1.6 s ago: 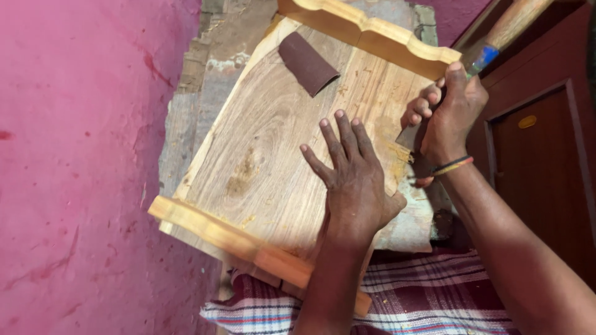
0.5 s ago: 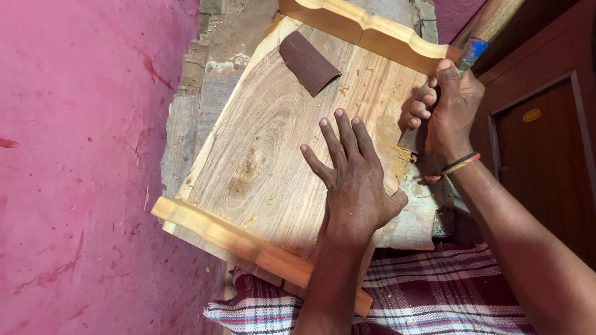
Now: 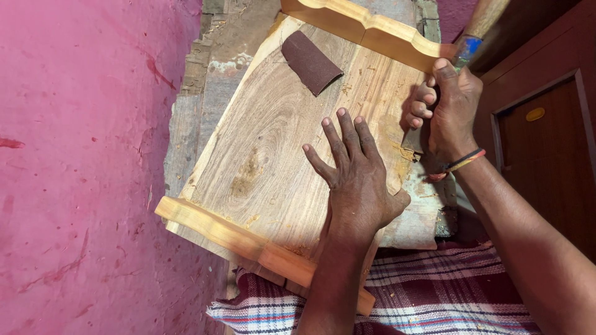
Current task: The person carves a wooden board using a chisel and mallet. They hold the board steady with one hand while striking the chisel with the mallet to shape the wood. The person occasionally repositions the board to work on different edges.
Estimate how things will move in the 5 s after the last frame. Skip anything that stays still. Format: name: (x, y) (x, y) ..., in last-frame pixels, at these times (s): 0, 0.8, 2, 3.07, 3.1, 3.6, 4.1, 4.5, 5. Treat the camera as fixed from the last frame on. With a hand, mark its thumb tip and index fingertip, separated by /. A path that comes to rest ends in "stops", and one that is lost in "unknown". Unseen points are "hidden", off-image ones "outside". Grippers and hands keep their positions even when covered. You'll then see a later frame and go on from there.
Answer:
chisel with wooden handle and blue band: (464, 54) (453, 53) (429, 57) (437, 50) (438, 46) (414, 32) (424, 73) (451, 64) (438, 76)
right hand: (443, 57)/(435, 82) (435, 57)/(429, 84) (411, 69)/(416, 89) (423, 52)/(418, 78) (423, 50)/(418, 76) (400, 36)/(396, 63) (409, 80)/(407, 104) (430, 70)/(424, 96) (419, 85)/(417, 109)

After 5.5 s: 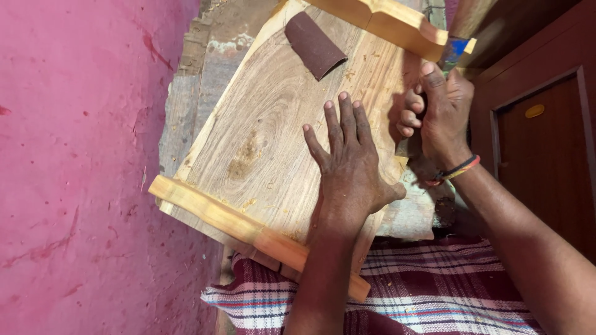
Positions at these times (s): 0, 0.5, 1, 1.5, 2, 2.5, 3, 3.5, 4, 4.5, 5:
wooden board with two scalloped legs: (303, 129) (303, 128) (305, 130) (311, 141) (332, 138) (346, 137) (341, 121) (335, 122) (336, 110) (339, 128) (339, 128)
chisel with wooden handle and blue band: (452, 56) (444, 55) (431, 57) (521, 7) outside (593, 53) (522, 73) (529, 85) (549, 64) (551, 65) (544, 71)
small brown wooden strip: hidden hidden hidden hidden hidden (472, 118) (472, 118) (472, 118) (472, 118) (469, 120) (429, 114)
left hand: (399, 197)/(353, 106) (400, 195)/(353, 103) (391, 192)/(355, 102) (430, 205)/(405, 134) (459, 206)/(446, 177) (418, 190)/(402, 128) (412, 184)/(406, 112) (406, 172)/(399, 103) (421, 149)/(431, 109) (429, 159)/(416, 131) (380, 129)/(374, 133)
right hand: (432, 62)/(425, 89) (425, 59)/(417, 89) (416, 67)/(415, 91) (509, 13)/(491, 42) outside/(587, 59) (579, 49)/(546, 68) (513, 61)/(493, 80) (516, 68)/(502, 83) (536, 49)/(530, 69) (540, 49)/(528, 66) (535, 53)/(527, 76)

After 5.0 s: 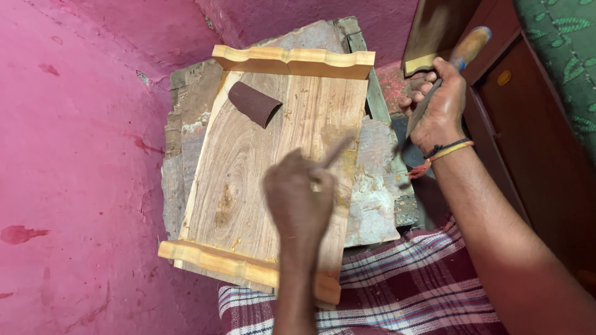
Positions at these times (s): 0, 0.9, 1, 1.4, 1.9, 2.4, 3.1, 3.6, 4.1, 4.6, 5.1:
wooden board with two scalloped legs: (272, 172) (272, 172) (272, 172) (272, 172) (272, 172) (272, 172) (272, 172) (272, 172) (274, 186) (277, 181) (269, 182)
chisel with wooden handle and blue band: (452, 71) (443, 72) (442, 74) (436, 80) (437, 84) (431, 83) (424, 81) (416, 84) (417, 98) (418, 101) (410, 100)
curled maroon sandpaper with green back: (254, 103) (254, 103) (254, 103) (254, 103) (254, 103) (246, 99) (163, 159) (167, 165) stops
small brown wooden strip: (333, 155) (335, 174) (337, 180) (194, 191) (183, 193) (173, 195) stops
left hand: (317, 170)/(316, 173) (325, 201)/(322, 200) (330, 201)/(327, 203) (205, 205)/(197, 213) (191, 188)/(176, 177) (245, 119)/(231, 96) (192, 196)/(157, 170) (195, 218)/(167, 203) (334, 332)/(302, 276) (322, 307)/(327, 287) (333, 318)/(327, 287)
right hand: (438, 58)/(438, 80) (428, 65)/(430, 84) (425, 67)/(430, 84) (420, 69)/(429, 88) (422, 74)/(429, 90) (415, 76)/(422, 91) (409, 75)/(415, 86) (399, 79)/(408, 91) (400, 86)/(410, 102) (398, 90)/(406, 102) (394, 90)/(403, 104)

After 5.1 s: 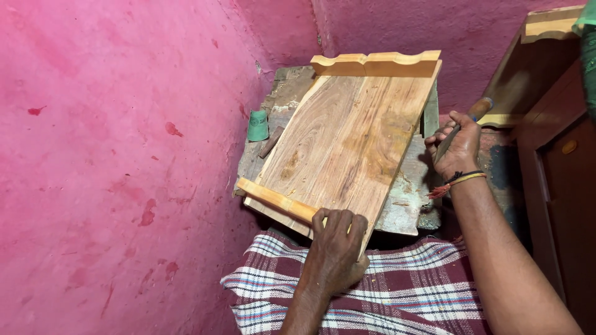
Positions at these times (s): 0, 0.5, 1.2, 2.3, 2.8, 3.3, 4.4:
wooden board with two scalloped legs: (340, 149) (345, 131) (319, 88) (274, 99) (275, 99) (282, 93) (285, 107)
chisel with wooden handle and blue band: (464, 124) (459, 121) (452, 123) (480, 131) (472, 163) (470, 198) hidden
left hand: (357, 255)/(362, 225) (371, 223)/(368, 184) (330, 167)/(279, 133) (285, 172)/(236, 156) (286, 167)/(240, 150) (296, 161)/(250, 145) (298, 190)/(254, 162)
right hand: (453, 114)/(457, 126) (445, 111)/(451, 122) (441, 115)/(445, 124) (461, 128)/(465, 138) (454, 159)/(460, 169) (456, 203)/(433, 220) (465, 204)/(446, 211)

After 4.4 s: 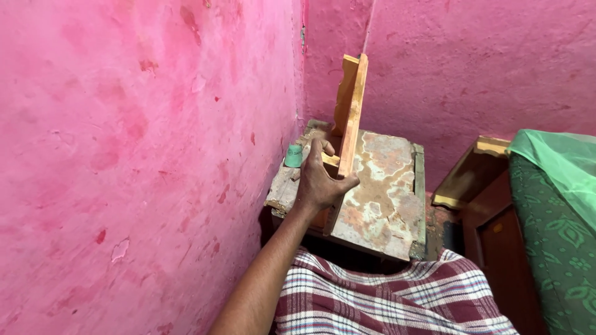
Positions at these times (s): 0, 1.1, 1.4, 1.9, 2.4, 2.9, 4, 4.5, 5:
wooden board with two scalloped legs: (349, 126) (348, 127) (346, 127) (349, 130) (354, 141) (365, 168) (360, 175) (349, 177) (357, 185)
chisel with wooden handle and blue band: hidden hidden hidden hidden (445, 204) (491, 159) (467, 179) (441, 196) (440, 214)
left hand: (354, 176)/(330, 151) (354, 181)/(326, 150) (353, 182)/(324, 150) (352, 198)/(332, 174) (367, 213)/(346, 195) (399, 252)/(363, 229) (409, 271)/(395, 237) (409, 240)/(387, 240) (399, 230)/(358, 171)
right hand: (459, 195)/(446, 201) (400, 258)/(393, 270) (384, 280)/(379, 293) (379, 286)/(376, 302) (444, 211)/(431, 229) (489, 166)/(463, 181) (455, 186)/(446, 164) (437, 194)/(435, 187) (437, 211)/(429, 173)

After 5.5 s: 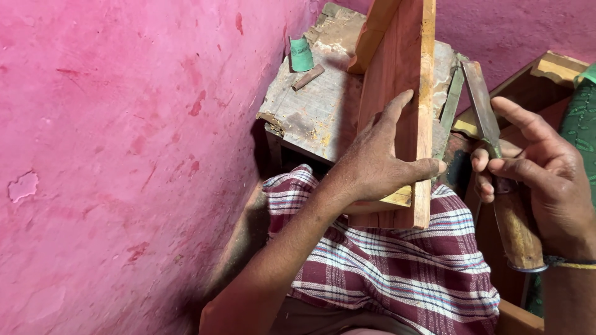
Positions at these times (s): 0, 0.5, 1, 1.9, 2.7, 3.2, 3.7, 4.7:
wooden board with two scalloped legs: (399, 102) (398, 104) (404, 96) (403, 71) (407, 67) (412, 71) (398, 106) (409, 99)
chisel with wooden handle and blue band: (500, 167) (512, 174) (499, 167) (486, 146) (467, 145) (461, 142) (460, 143) (463, 100)
left hand: (443, 170)/(403, 91) (447, 167)/(403, 100) (449, 174)/(405, 108) (425, 156)/(416, 106) (420, 151)/(416, 106) (400, 133)/(407, 107) outside outside
right hand: (495, 161)/(496, 113) (495, 157)/(501, 108) (490, 150)/(495, 104) (462, 159)/(456, 112) (445, 160)/(446, 127) (452, 164)/(454, 133) (452, 160)/(454, 137) (453, 121)/(457, 87)

